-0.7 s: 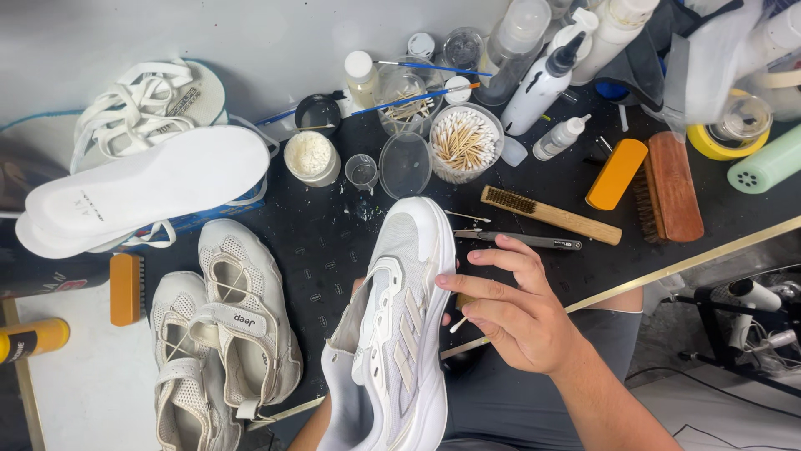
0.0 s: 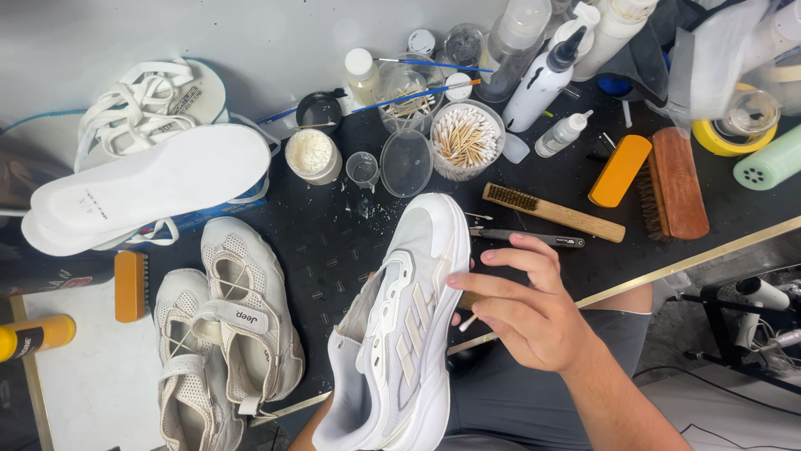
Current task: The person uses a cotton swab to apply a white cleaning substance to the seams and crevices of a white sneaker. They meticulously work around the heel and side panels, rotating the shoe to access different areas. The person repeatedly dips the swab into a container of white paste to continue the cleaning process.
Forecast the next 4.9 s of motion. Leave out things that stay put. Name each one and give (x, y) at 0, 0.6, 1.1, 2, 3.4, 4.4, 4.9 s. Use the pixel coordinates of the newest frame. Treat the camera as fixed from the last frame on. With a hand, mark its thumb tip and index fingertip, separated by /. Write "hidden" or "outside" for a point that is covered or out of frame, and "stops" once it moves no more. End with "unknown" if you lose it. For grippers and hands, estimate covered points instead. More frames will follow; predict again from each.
white sneaker with three stripes: (397, 326) (397, 328) (391, 330) (387, 330) (387, 331) (405, 280) (394, 276)
double-tipped wooden cotton swab: (474, 317) (500, 282) (509, 277) (504, 282) (519, 274) (554, 285) (544, 285)
left hand: (390, 283)/(450, 281) (404, 257)/(466, 266) (399, 252)/(462, 262) (363, 273)/(451, 269) (373, 265)/(447, 257) (339, 296)/(353, 245) (327, 287)/(339, 240)
right hand: (476, 311)/(480, 303) (499, 283)/(503, 272) (506, 283)/(511, 275) (506, 289)/(506, 280) (524, 276)/(522, 265) (562, 281)/(550, 280) (552, 279)/(540, 280)

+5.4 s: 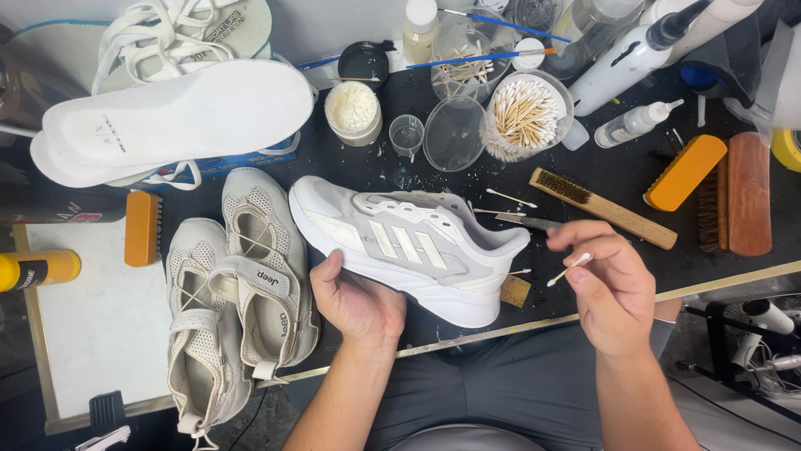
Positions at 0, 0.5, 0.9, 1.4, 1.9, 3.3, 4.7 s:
double-tipped wooden cotton swab: (568, 269) (516, 281) (513, 257) (516, 247) stops
right hand: (570, 270)/(569, 266) (515, 287)/(522, 275) (512, 270)/(512, 262) (486, 283)/(504, 242) stops

